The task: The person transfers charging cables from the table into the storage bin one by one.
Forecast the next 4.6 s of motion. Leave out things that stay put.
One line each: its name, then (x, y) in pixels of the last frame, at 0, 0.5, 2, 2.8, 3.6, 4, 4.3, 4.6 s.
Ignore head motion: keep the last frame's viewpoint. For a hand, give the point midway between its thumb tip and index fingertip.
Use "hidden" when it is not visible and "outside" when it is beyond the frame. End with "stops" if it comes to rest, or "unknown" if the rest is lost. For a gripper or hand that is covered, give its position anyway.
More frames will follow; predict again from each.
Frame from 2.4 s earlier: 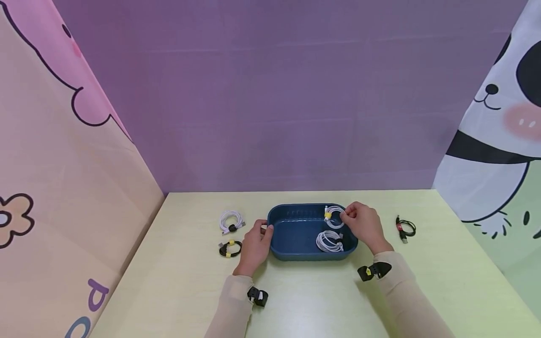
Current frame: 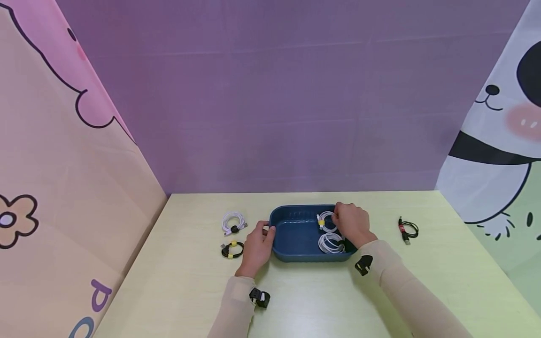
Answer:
right hand: (327, 216) (326, 217) (328, 221) (327, 220) (337, 212) (356, 211) (374, 213) (383, 218)

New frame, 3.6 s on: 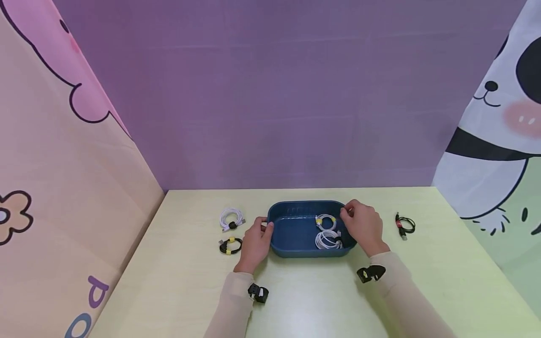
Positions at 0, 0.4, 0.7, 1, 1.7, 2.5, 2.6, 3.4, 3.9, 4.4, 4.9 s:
black coiled cable with red tie: (405, 225) (405, 225) (405, 225) (405, 225) (405, 225) (402, 222) (402, 222) (400, 225) (399, 222) (398, 219) (396, 217)
right hand: (335, 209) (354, 208) (371, 209) (381, 215) (394, 221) (389, 224) (388, 225) (389, 230) (388, 227) (386, 225) (384, 222)

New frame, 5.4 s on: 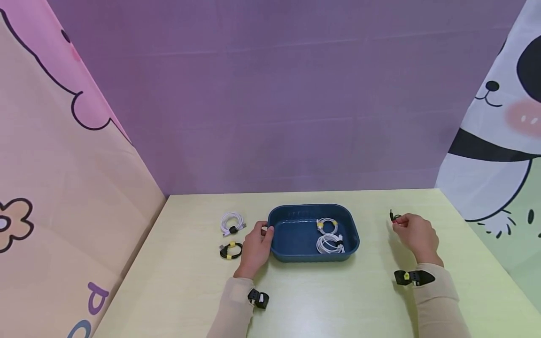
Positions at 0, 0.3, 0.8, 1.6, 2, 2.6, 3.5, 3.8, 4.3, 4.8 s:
black coiled cable with red tie: (396, 219) (395, 218) (394, 217) (391, 216) (389, 215) (385, 214) (379, 213) (377, 212) (374, 212) (372, 212)
right hand: (384, 224) (384, 223) (382, 223) (378, 222) (376, 221) (373, 219) (367, 218) (365, 218) (362, 217) (360, 217)

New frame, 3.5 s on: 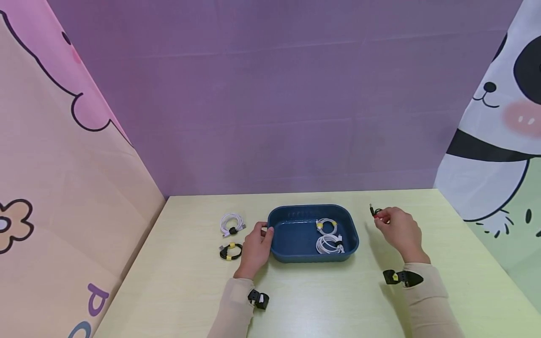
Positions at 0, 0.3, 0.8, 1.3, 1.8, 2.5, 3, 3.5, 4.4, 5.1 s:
black coiled cable with red tie: (378, 213) (376, 212) (373, 213) (371, 213) (369, 213) (367, 213) (364, 213) (362, 213) (358, 214) (355, 214)
right hand: (366, 219) (365, 218) (361, 218) (360, 218) (358, 217) (356, 217) (354, 217) (352, 217) (347, 218) (344, 219)

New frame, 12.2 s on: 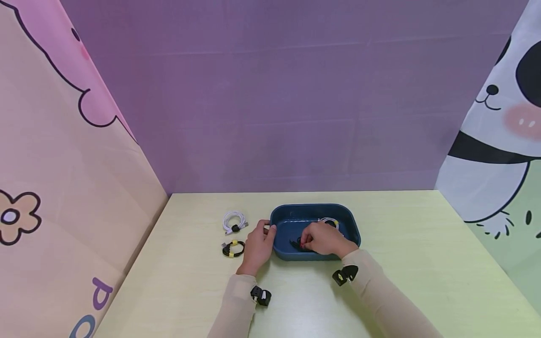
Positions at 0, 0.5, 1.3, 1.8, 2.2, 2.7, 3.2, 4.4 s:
left hand: (267, 222) (267, 222) (267, 223) (267, 222) (267, 223) (267, 222) (267, 222) (227, 230)
right hand: (295, 244) (295, 247) (298, 239) (326, 213) (340, 212) (342, 216) (342, 222) (340, 223)

